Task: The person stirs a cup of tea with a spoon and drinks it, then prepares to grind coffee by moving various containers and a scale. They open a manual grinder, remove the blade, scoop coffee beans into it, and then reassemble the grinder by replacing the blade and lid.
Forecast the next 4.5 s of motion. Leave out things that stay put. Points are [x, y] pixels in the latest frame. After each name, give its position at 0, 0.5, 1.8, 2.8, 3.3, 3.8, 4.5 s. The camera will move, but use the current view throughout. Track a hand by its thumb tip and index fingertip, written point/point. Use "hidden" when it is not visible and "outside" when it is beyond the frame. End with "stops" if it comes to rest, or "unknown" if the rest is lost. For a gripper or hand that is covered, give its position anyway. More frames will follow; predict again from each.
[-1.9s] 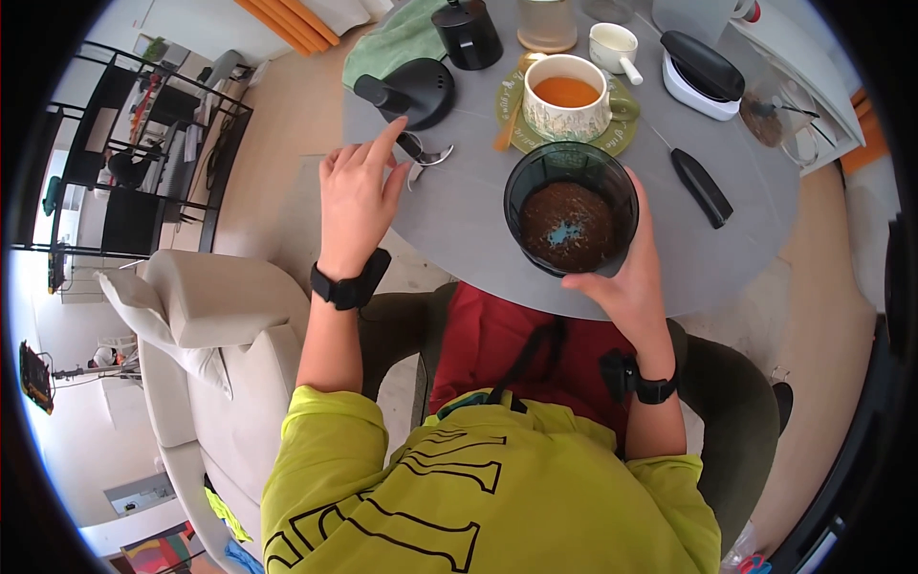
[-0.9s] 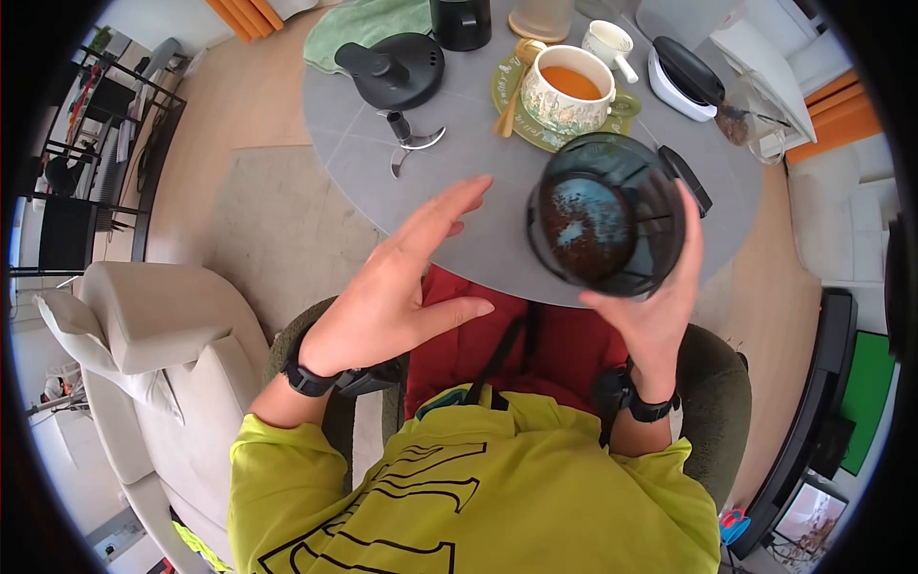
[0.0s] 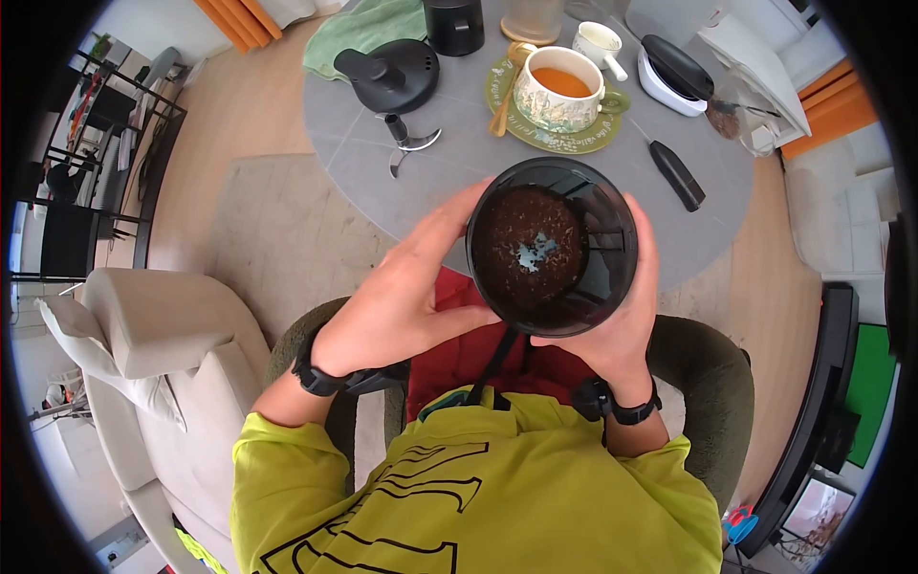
dark translucent grinder bowl: [551, 247] [536, 257] [593, 209] [595, 208] [614, 198] [585, 217] [605, 203]
left hand: [489, 311]/[495, 182] [491, 316]/[484, 184] [476, 289]/[474, 173] [478, 285]/[491, 198] [475, 282]/[488, 198] [466, 267]/[467, 258] [462, 253]/[438, 273]
right hand: [515, 340]/[622, 196] [518, 342]/[605, 187] [563, 282]/[661, 179] [567, 275]/[670, 180] [582, 260]/[686, 183] [551, 286]/[658, 183] [575, 275]/[677, 183]

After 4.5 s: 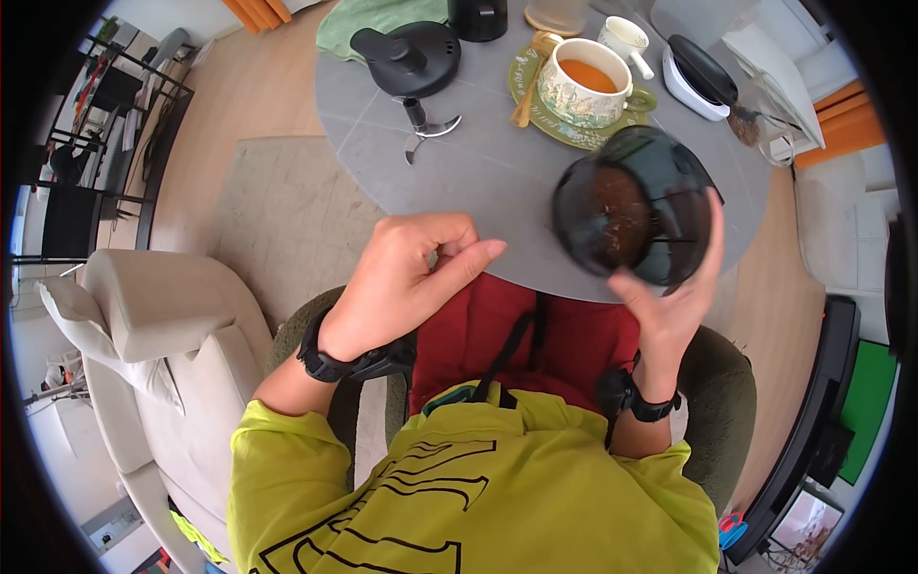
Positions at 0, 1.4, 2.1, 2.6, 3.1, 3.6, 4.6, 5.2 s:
dark translucent grinder bowl: [634, 205] [605, 191] [606, 191] [623, 199] [634, 205] [645, 212] [651, 219] [609, 192]
curved metal grinder blade: [423, 128] [423, 128] [446, 105] [642, 194] [620, 204] [632, 200] [673, 227] [614, 206]
left hand: [484, 249]/[457, 269] [390, 145]/[382, 111] [419, 107]/[403, 84] [621, 188]/[633, 158] [602, 202]/[613, 174] [605, 202]/[619, 171] [592, 171]/[592, 134] [421, 89]/[339, 36]
right hand: [601, 278]/[706, 190] [582, 256]/[664, 167] stops

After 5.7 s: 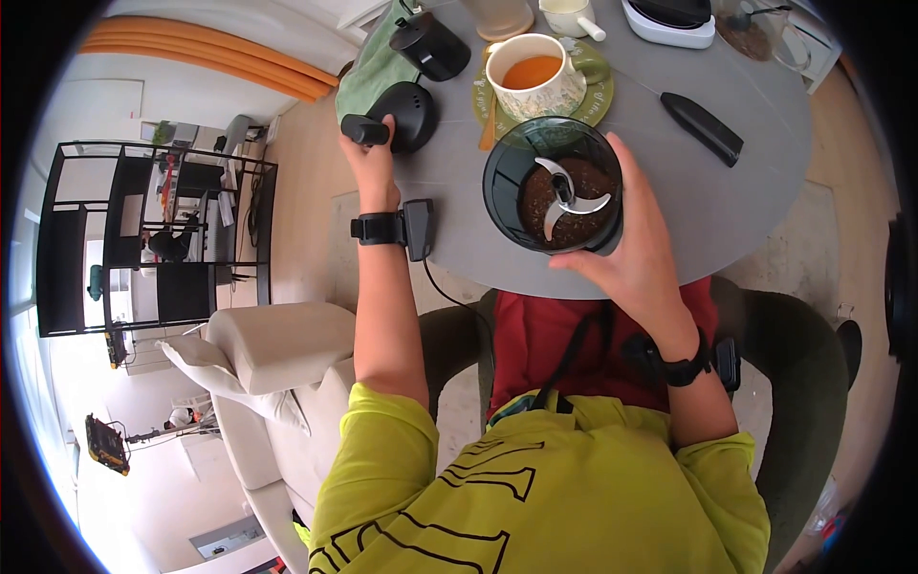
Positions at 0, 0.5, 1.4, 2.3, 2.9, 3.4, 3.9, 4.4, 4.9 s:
dark translucent grinder bowl: [552, 185] [553, 185] [599, 232] [609, 234] [601, 237] [600, 234] [588, 229] [554, 242] [582, 246]
black grinder lid with crank handle: [399, 118] [376, 122] [546, 174] [521, 159] [513, 162] [506, 156] [514, 181] [527, 178] [542, 174]
left hand: [395, 117]/[358, 115] [335, 112]/[326, 103] [522, 136]/[501, 92] [491, 120]/[482, 97] [488, 133]/[458, 120] [483, 147]/[469, 112] [454, 129]/[454, 104] [475, 170]/[477, 124] [538, 257]/[485, 120]
right hand: [553, 260]/[614, 137] [554, 261]/[614, 136] [560, 260]/[620, 139] [571, 269]/[648, 157] [568, 267]/[645, 162] [566, 264]/[641, 163] [552, 243]/[617, 137] [542, 251]/[583, 162] [550, 261]/[600, 140]

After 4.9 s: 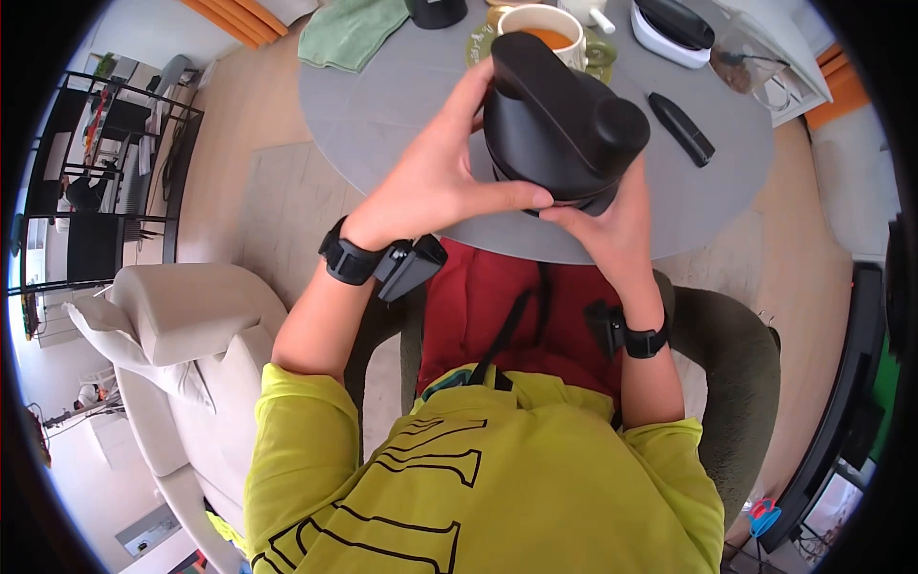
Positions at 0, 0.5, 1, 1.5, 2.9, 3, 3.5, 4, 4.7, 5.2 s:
dark translucent grinder bowl: [574, 205] [528, 201] [480, 223] [472, 235] hidden hidden [490, 216] [479, 232] [484, 229] [486, 229]
black grinder lid with crank handle: [554, 126] [481, 135] [485, 135] [482, 172] hidden hidden hidden [493, 178] [502, 183] [487, 154]
left hand: [546, 204]/[518, 59] [490, 212]/[427, 83] [499, 209]/[432, 82] [496, 199]/[429, 77] [512, 231]/[469, 115] [515, 227]/[474, 113] [506, 178]/[455, 66] [499, 208]/[442, 91] stops
right hand: [537, 216]/[609, 112] [484, 216]/[542, 101] [532, 199]/[598, 69] [545, 205]/[524, 117] [612, 235]/[604, 178] [623, 244]/[616, 184] [668, 335]/[649, 275] outside/[634, 528] outside/[486, 573] outside

